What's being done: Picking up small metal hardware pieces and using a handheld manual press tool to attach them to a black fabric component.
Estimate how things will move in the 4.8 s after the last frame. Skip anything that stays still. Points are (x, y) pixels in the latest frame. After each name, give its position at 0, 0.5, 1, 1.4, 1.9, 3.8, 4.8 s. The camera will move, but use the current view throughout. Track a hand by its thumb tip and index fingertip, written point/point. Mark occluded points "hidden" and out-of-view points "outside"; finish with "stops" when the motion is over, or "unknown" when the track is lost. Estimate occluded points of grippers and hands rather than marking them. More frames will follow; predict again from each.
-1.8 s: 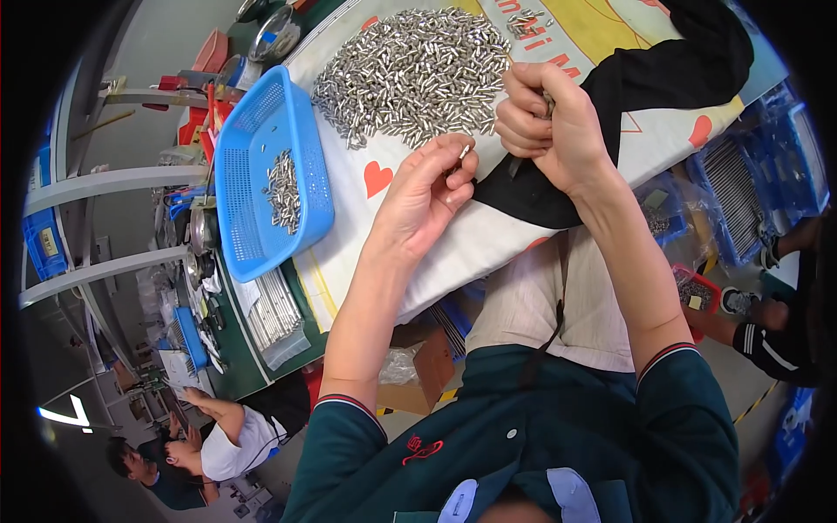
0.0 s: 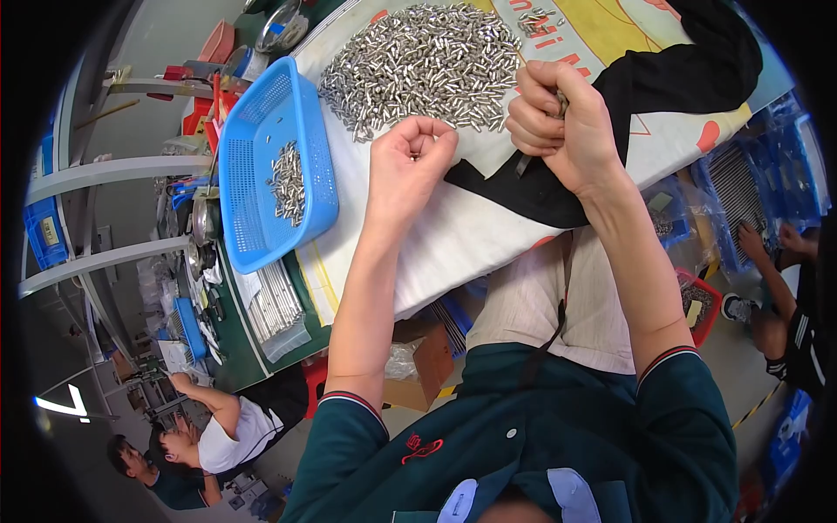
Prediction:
small silver metal pin: hidden (453, 136) (451, 133) (453, 131) (434, 133) (450, 127) (510, 179)
left hand: (444, 141)/(440, 141) (443, 134)/(460, 120) (438, 131)/(453, 122) (439, 130)/(450, 125) (416, 126)/(428, 125) (437, 131)/(446, 122) (501, 185)/(492, 189)

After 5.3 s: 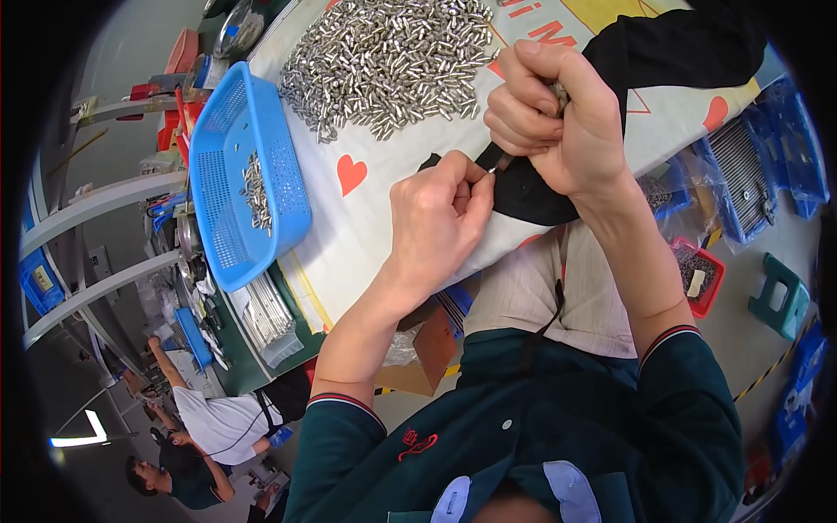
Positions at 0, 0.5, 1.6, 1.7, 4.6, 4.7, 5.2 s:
small silver metal pin: (492, 171) (492, 171) (495, 172) (494, 169) hidden (372, 124) (397, 113)
left hand: (481, 180)/(471, 189) (481, 180)/(471, 189) (484, 182)/(473, 177) (488, 179)/(478, 172) (383, 128)/(385, 130) (371, 123)/(377, 126) (382, 121)/(390, 113)
right hand: (522, 40)/(556, 107) (520, 42)/(556, 108) (489, 46)/(532, 102) (491, 44)/(532, 97) unknown

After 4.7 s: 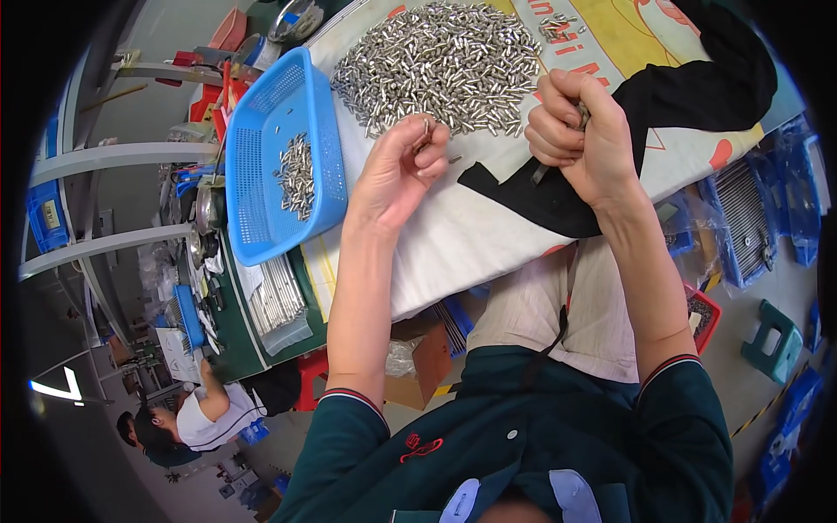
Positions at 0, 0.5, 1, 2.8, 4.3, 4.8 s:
small silver metal pin: (426, 127) (448, 122) hidden (521, 187) (469, 149) hidden
left hand: (425, 126)/(430, 130) (434, 126)/(441, 121) (521, 188)/(516, 181) (511, 194)/(501, 199) (458, 136)/(464, 147) (448, 126)/(468, 127)

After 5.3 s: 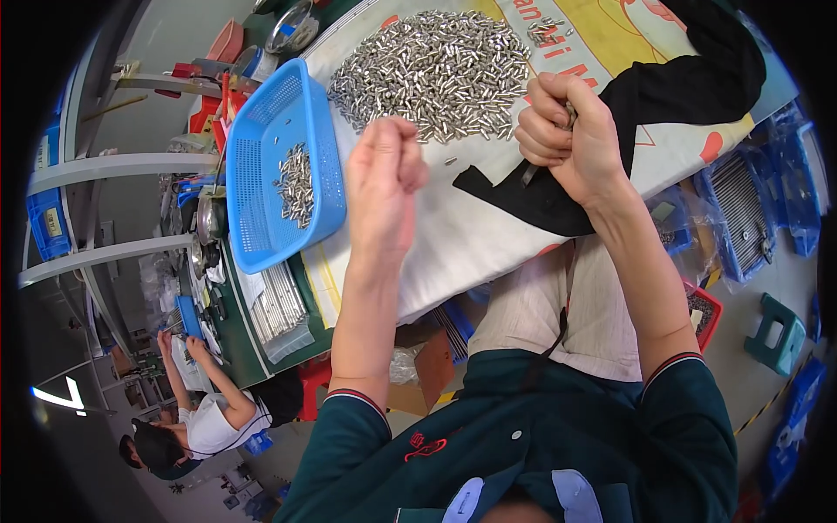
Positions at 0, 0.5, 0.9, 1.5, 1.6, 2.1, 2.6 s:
small silver metal pin: (450, 161) (450, 161) hidden hidden hidden (513, 186) (513, 186)
left hand: (383, 121)/(410, 132) (355, 137)/(347, 133) (451, 168)/(450, 162) (504, 190)/(505, 184) (505, 192)/(502, 187) (499, 194)/(491, 195) (501, 194)/(491, 196)

